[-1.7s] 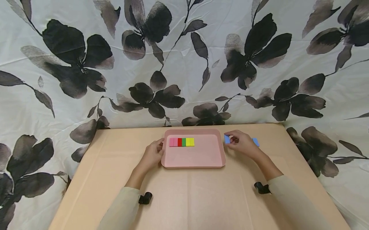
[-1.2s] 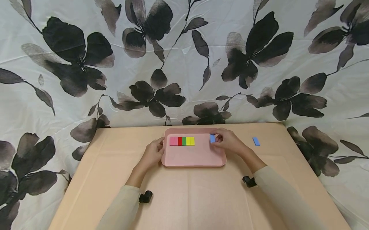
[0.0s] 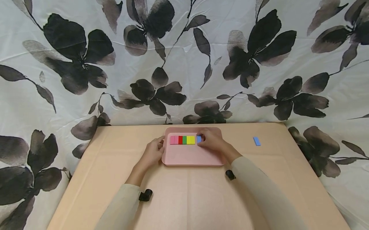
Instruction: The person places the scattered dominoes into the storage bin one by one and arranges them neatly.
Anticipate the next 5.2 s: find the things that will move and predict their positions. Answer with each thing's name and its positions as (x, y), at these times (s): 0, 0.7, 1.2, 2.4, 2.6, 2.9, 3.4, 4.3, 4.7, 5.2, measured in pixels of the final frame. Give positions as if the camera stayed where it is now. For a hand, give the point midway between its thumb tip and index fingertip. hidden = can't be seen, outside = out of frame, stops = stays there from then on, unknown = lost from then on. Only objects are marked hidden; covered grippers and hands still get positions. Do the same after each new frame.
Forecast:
right hand: (196, 141) (195, 141) (195, 141) (194, 142) (194, 142) (194, 141) (197, 140) (227, 136) (242, 137) (256, 139)

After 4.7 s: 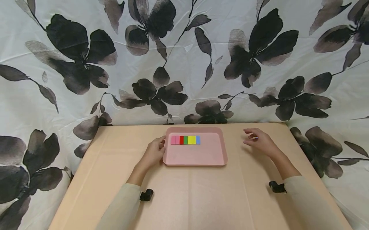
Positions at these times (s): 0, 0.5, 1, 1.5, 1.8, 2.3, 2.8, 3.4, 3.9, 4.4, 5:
blue domino: (258, 140) (258, 140) (259, 141) (258, 142) (259, 142) (259, 142) (260, 143) (254, 140) (244, 137) (229, 135) (213, 134)
right hand: (244, 136) (257, 139) (257, 141) (258, 142) (257, 142) (258, 142) (258, 143) (252, 140) (243, 138) (227, 136) (210, 135)

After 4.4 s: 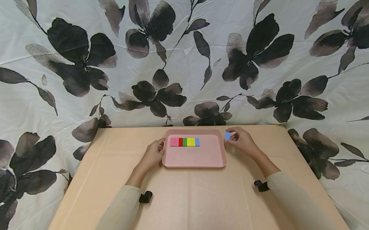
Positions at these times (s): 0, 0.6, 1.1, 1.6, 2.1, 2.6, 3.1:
blue domino: (228, 136) (212, 136) (205, 138) (202, 140) stops
right hand: (226, 137) (209, 137) (203, 140) (200, 141) stops

